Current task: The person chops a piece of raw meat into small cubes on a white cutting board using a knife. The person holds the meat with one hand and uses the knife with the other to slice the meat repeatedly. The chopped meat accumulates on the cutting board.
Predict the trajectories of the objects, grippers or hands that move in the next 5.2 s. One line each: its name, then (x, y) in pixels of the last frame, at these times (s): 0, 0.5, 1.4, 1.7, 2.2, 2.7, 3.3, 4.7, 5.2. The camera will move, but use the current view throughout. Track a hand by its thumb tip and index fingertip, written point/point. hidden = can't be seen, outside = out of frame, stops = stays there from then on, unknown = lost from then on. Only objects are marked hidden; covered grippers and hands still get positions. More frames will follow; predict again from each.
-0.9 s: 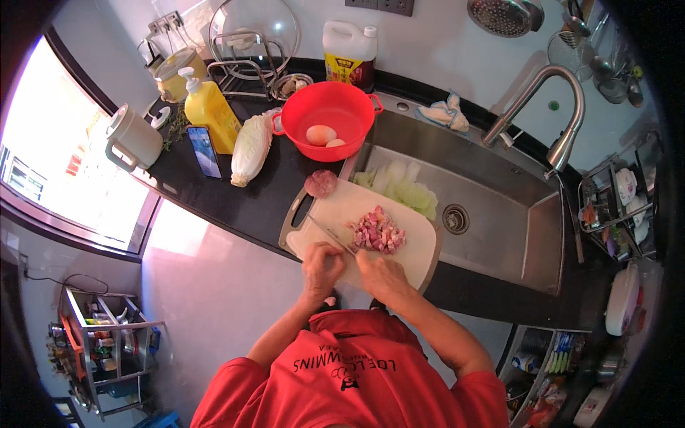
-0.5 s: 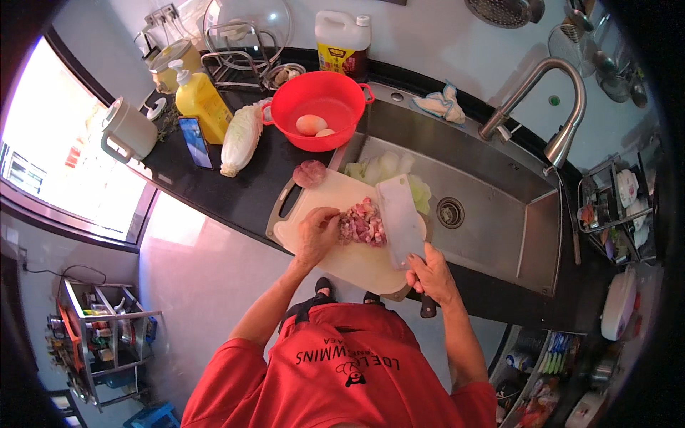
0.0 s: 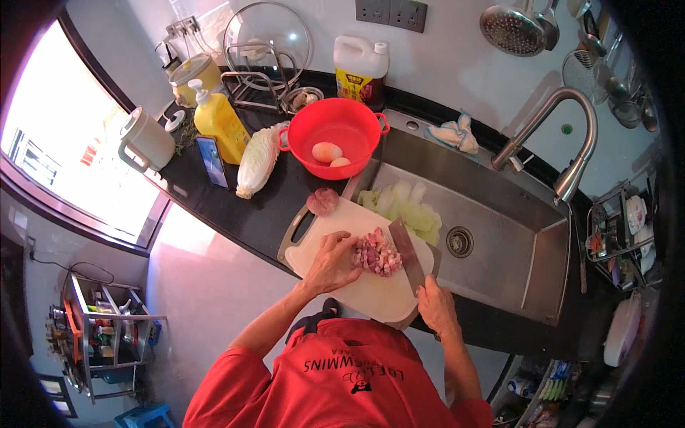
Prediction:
steel cleaver: (408, 258) (394, 260) (368, 263) (369, 264) (367, 263) (349, 271) (338, 261) (356, 256) (358, 256)
round reddish-purple chunk: (322, 201) (328, 199) (326, 264) (332, 265) (338, 257) (336, 255) (334, 255) (339, 244) (339, 244)
small cut reddish-purple piece: hidden hidden hidden hidden hidden hidden hidden (316, 277) (330, 268)
left hand: (355, 266)/(357, 238) (328, 204)/(316, 188) (319, 270)/(322, 248) (325, 269)/(326, 254) (331, 258)/(322, 245) (338, 273)/(332, 260) (336, 275)/(328, 261) (326, 286)/(308, 284) (338, 278)/(323, 268)
right hand: (420, 287)/(429, 288) (379, 306)/(382, 302) (384, 295)/(392, 291) (386, 295)/(394, 291) (383, 296)/(391, 293) (385, 297)/(387, 296) (372, 289)/(373, 285) (385, 280)/(390, 276) (382, 282)/(389, 278)

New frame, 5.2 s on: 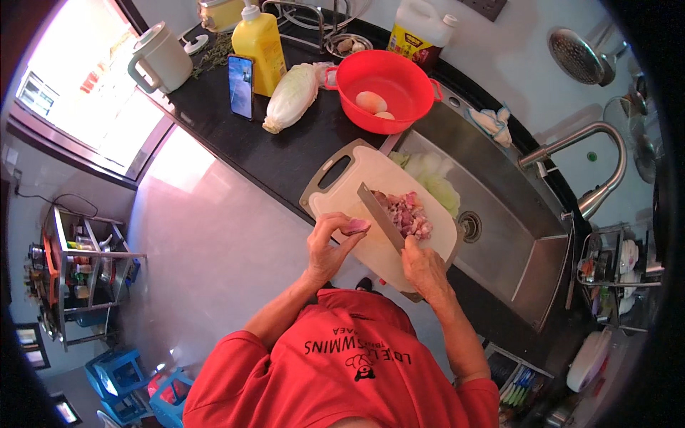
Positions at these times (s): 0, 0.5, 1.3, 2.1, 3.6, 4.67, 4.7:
steel cleaver: (383, 219) (380, 221) (375, 234) (350, 202) (361, 220) (387, 246) (387, 246)
round reddish-purple chunk: (379, 199) (379, 199) (379, 199) (379, 199) (379, 199) (384, 176) (384, 176)
small cut reddish-purple piece: (356, 227) (346, 219) (348, 221) (345, 223) stops
left hand: (362, 238)/(350, 225) (356, 222)/(354, 211) (356, 230)/(358, 222) (354, 225)/(354, 217) (348, 217)/(346, 212) (374, 169)/(369, 162) (373, 168)/(368, 161)
right hand: (403, 251)/(412, 248) (398, 254)/(407, 252) (397, 272)/(402, 273) (371, 243)/(375, 241) (385, 261)/(390, 258) (417, 279)/(420, 278) (417, 280)/(420, 278)

